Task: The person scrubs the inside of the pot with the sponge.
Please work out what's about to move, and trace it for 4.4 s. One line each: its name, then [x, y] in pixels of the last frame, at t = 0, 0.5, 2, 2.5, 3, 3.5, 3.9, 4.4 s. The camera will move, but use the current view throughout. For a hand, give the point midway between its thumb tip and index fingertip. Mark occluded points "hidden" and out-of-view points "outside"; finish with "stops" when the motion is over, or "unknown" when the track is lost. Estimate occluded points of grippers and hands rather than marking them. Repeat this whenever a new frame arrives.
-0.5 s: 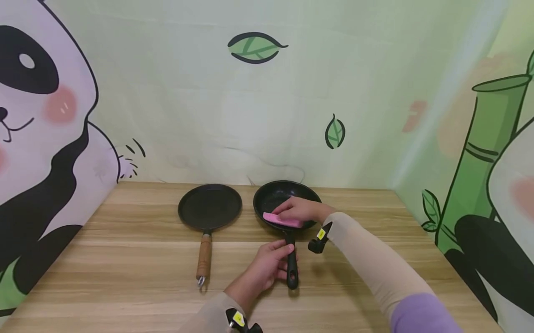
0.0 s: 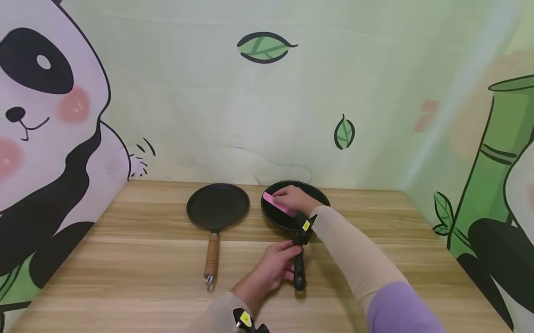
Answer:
pink sponge: [278, 203] [291, 220] [277, 207] [281, 215] [306, 219] [313, 210] [314, 208] [309, 223]
right hand: [269, 196] [281, 211] [269, 200] [272, 207] [300, 214] [306, 208] [306, 208] [303, 218]

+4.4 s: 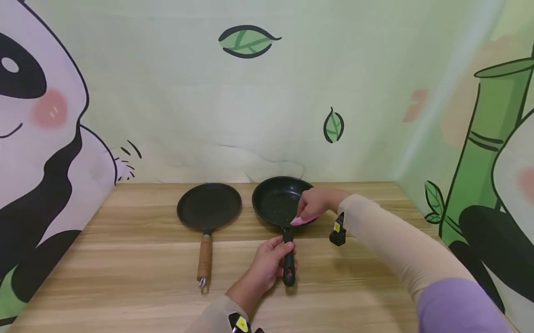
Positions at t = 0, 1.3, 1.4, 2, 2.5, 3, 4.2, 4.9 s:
pink sponge: [301, 219] [291, 185] [288, 185] [270, 189] [267, 205] [272, 212] [282, 216] [268, 209]
right hand: [295, 214] [287, 186] [284, 185] [267, 190] [266, 206] [270, 211] [280, 215] [266, 208]

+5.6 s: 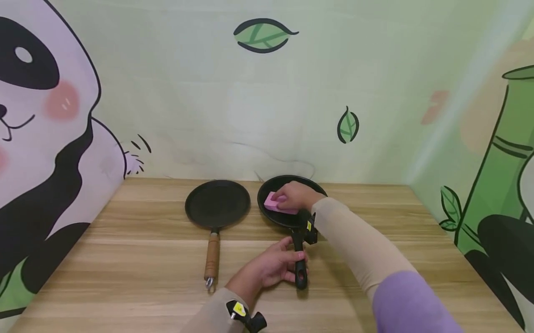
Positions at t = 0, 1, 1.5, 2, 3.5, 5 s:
pink sponge: [278, 203] [285, 197] [301, 201] [311, 219] [274, 209] [284, 213]
right hand: [271, 200] [279, 194] [292, 196] [306, 214] [270, 206] [281, 213]

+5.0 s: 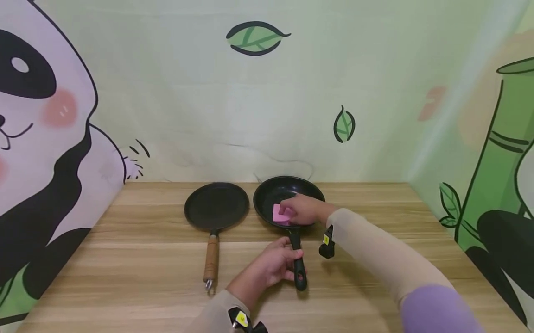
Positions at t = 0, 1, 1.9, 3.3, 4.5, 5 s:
pink sponge: [282, 214] [273, 201] [277, 213] [288, 201] [290, 196] [288, 200]
right hand: [280, 213] [271, 198] [275, 210] [286, 200] stops

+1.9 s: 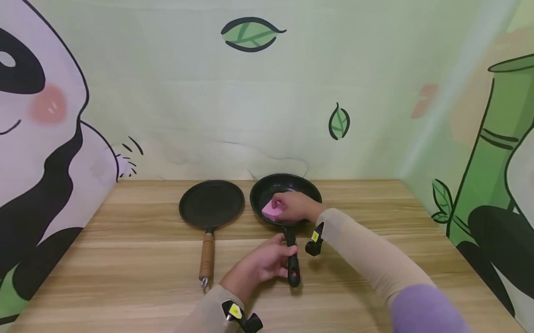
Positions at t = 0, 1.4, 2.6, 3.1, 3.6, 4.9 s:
pink sponge: [273, 211] [284, 198] [285, 194] [283, 198] [276, 212] [344, 200]
left hand: [291, 238] [294, 237] [293, 236] [291, 235] [289, 232] [209, 185]
right hand: [271, 207] [282, 198] [284, 196] [281, 198] [274, 212] [333, 191]

